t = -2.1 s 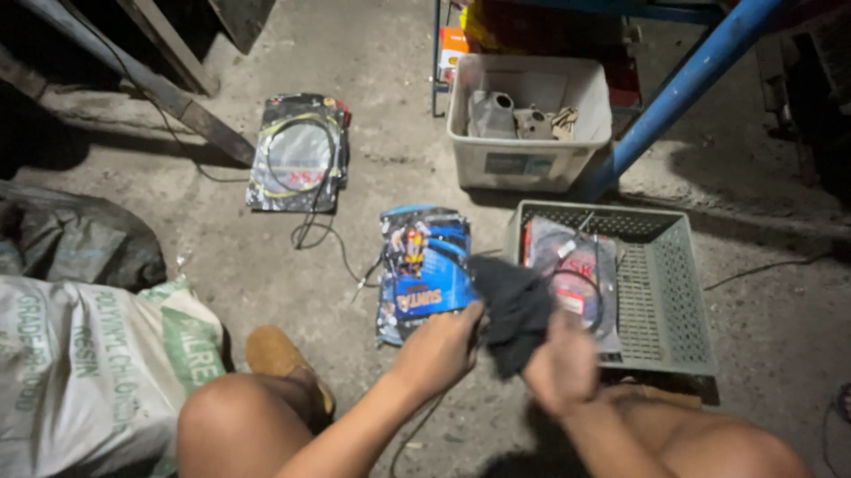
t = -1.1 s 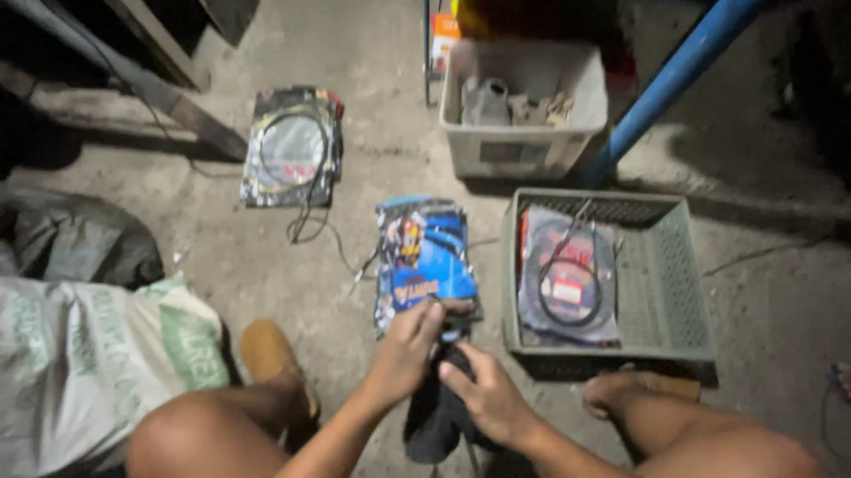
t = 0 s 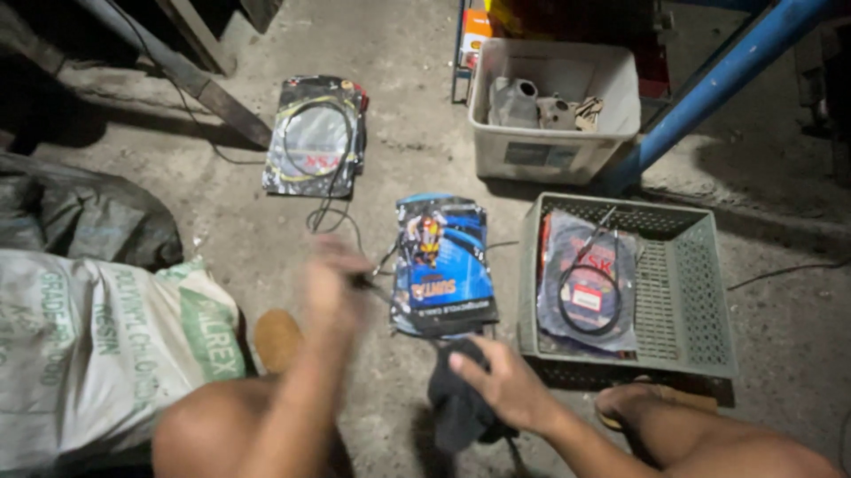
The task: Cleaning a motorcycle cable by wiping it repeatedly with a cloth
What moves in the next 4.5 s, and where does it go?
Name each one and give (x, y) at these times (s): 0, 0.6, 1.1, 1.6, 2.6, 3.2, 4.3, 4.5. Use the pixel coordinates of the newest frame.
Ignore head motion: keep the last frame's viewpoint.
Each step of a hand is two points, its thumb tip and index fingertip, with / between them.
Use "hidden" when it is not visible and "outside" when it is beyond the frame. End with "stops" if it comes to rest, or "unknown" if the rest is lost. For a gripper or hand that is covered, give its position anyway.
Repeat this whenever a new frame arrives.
dark gray cloth: (461, 396) (465, 410) (480, 409) (474, 405) (454, 416) (476, 422) (482, 375) (472, 382)
long black motorcycle cable: (439, 343) (437, 359) (448, 350) (453, 363) (446, 372) (427, 371) (439, 342) (443, 347)
left hand: (353, 267)/(348, 260) (280, 232)/(289, 251) (316, 248)/(327, 251) (296, 242)/(308, 275) (420, 277)/(425, 325) (253, 256)/(256, 278) (348, 298)/(351, 314) (376, 286)/(387, 299)
right hand: (457, 363)/(446, 353) (468, 384)/(460, 377) (483, 380)/(469, 360) (484, 384)/(475, 330) (446, 416)/(448, 385) (460, 408)/(466, 403) (475, 368)/(474, 353) (460, 370)/(471, 360)

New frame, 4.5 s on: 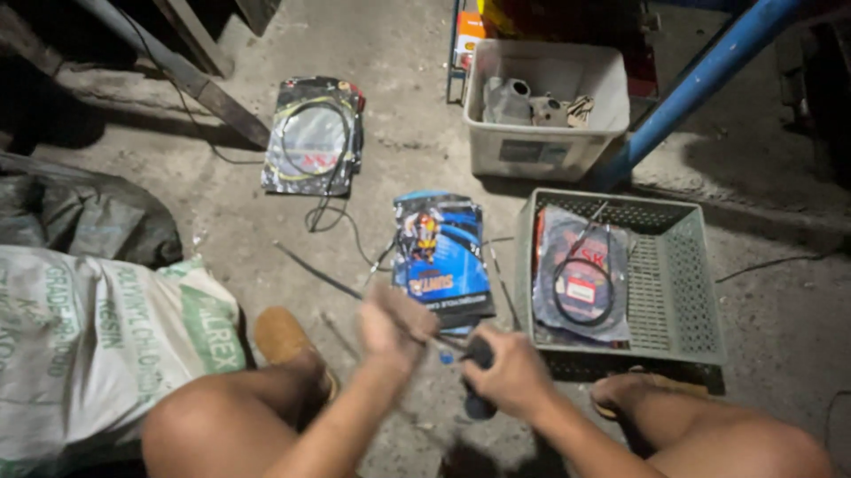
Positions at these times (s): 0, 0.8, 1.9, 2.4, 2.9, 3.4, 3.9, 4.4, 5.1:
dark gray cloth: (479, 377) (473, 375) (514, 346) (527, 344) (558, 334) (520, 315) (531, 336) (537, 326) (590, 304)
long black motorcycle cable: (449, 343) (449, 344) (421, 281) (452, 271) (457, 324) (446, 338) (437, 336) (421, 329) (411, 316)
left hand: (382, 284)/(394, 296) (378, 286)/(408, 323) (259, 257)/(271, 268) (469, 328)/(468, 287) (477, 341)/(476, 317) (483, 357)/(491, 332) (493, 343)/(489, 338) (462, 341)/(474, 326) (397, 336)/(424, 304)
right hand: (466, 365)/(477, 355) (466, 362)/(468, 350) (500, 333)/(513, 329) (516, 329)/(527, 319) (542, 332)/(548, 307) (548, 329)/(505, 305) (542, 306)/(540, 309) (560, 284)/(559, 302) (627, 274)/(618, 271)

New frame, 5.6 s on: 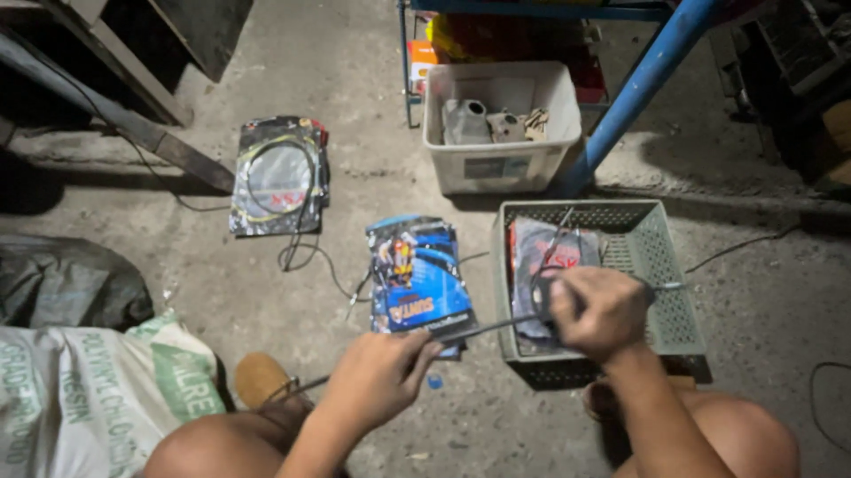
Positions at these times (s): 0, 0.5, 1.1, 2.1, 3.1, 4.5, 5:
dark gray cloth: (556, 303) (550, 295) (576, 286) (496, 357) (519, 346) (539, 315) (489, 348)
long black motorcycle cable: (399, 351) (361, 333) (368, 361) (378, 378) (396, 383) (387, 374) (421, 358)
left hand: (431, 350)/(418, 358) (393, 333)/(413, 308) (419, 349)/(417, 345) (475, 340)/(463, 341) (476, 363)/(478, 349) (449, 359)/(446, 351) (458, 355)/(456, 349)
right hand: (559, 287)/(561, 283) (558, 282)/(555, 274) (586, 266)/(586, 263) (527, 310)/(500, 311) (568, 301)/(541, 304) (592, 274)/(569, 273) (535, 301)/(515, 315)

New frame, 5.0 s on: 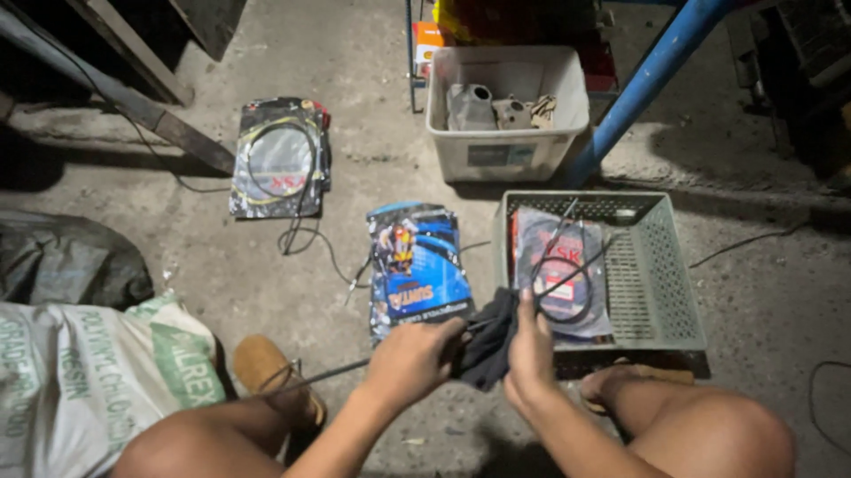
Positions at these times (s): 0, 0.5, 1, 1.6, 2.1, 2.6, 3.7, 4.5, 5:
dark gray cloth: (488, 340) (479, 364) (488, 357) (505, 323) (479, 361) (475, 352) (500, 324) (468, 351) (473, 346)
long black motorcycle cable: (419, 349) (431, 355) (433, 359) (428, 350) (445, 359) (448, 357) (442, 353) (441, 347) (450, 348)
left hand: (457, 347)/(455, 341) (456, 362)/(463, 341) (453, 368)/(462, 344) (438, 357)/(444, 351) (466, 356)/(458, 362) (458, 360)/(454, 363) (453, 354)/(443, 362) (448, 344)/(440, 353) (456, 353)/(455, 354)
right hand: (536, 294)/(515, 308) (531, 310)/(511, 321) (530, 307)/(509, 313) (545, 279)/(528, 282) (512, 313)/(491, 320) (498, 319)/(486, 311) (548, 278)/(530, 282) (493, 307)/(481, 300) (473, 326)/(466, 319)

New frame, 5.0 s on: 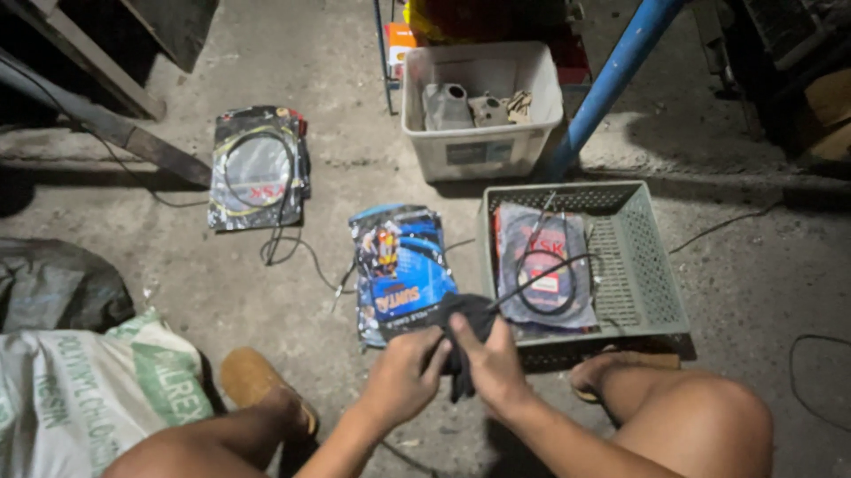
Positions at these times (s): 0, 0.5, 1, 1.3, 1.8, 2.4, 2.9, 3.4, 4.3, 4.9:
dark gray cloth: (459, 339) (446, 355) (465, 334) (470, 349) (472, 349) (513, 295) (484, 326) (488, 326) (536, 278) (534, 287)
long black motorcycle cable: (436, 343) (437, 341) (440, 341) (424, 313) (427, 325) (418, 268) (455, 322) (460, 329) (454, 349) (441, 354)
left hand: (443, 347)/(441, 348) (430, 331)/(449, 317) (449, 353)/(450, 329) (400, 337)/(399, 326) (422, 330)/(425, 306) (393, 299)/(392, 283) (466, 334)/(468, 337) (466, 341)/(465, 336) (455, 359)/(454, 371) (432, 367)/(437, 366)
right hand: (457, 319)/(451, 313) (451, 326)/(450, 316) (467, 315)/(472, 293) (466, 323)/(467, 311) (464, 359)/(455, 336) (567, 262)/(527, 260) (503, 293)/(489, 288) (514, 302)/(501, 309) (591, 243)/(572, 246) (592, 242)/(574, 240)

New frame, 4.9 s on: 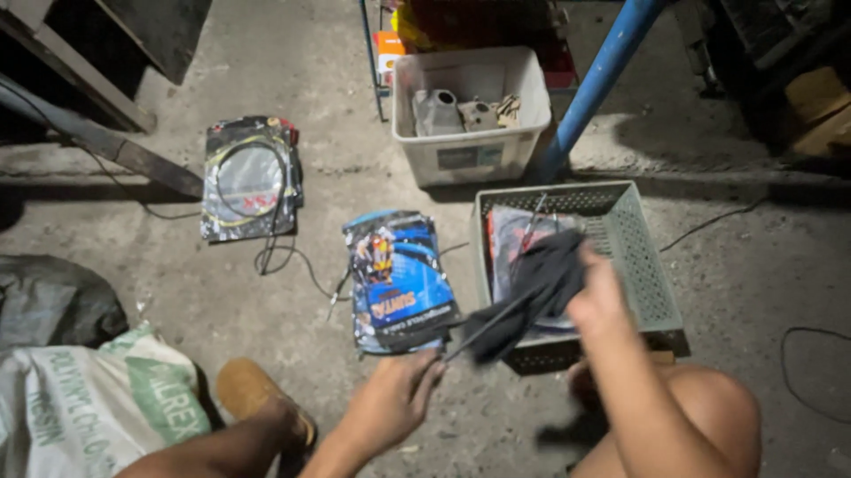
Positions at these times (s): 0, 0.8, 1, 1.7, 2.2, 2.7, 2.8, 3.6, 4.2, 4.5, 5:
dark gray cloth: (532, 289) (495, 310) (527, 291) (466, 338) (463, 327) (463, 335) (497, 323) (566, 276) (572, 276) (471, 358) (504, 341)
long black motorcycle cable: (441, 360) (428, 331) (421, 339) (427, 337) (430, 327) (429, 338) (415, 325) (428, 344) (379, 297) (383, 289) (371, 278)
left hand: (433, 374)/(437, 373) (438, 338)/(437, 329) (443, 342)/(437, 338) (449, 336)/(444, 336) (432, 341)/(429, 339) (445, 342)/(436, 337) (415, 339)/(415, 337) (415, 354)/(410, 361) (343, 319)/(339, 318) (345, 312)/(344, 305) (317, 308)/(315, 306)
right hand: (589, 243)/(570, 242) (539, 271)/(534, 289) (570, 254)/(561, 264) (491, 303)/(490, 307) (499, 294)/(493, 307) (508, 306)/(488, 304) (579, 266)/(557, 260) (612, 248)/(600, 240) (621, 250)/(602, 243) (497, 306)/(476, 307) (519, 287)/(509, 276)

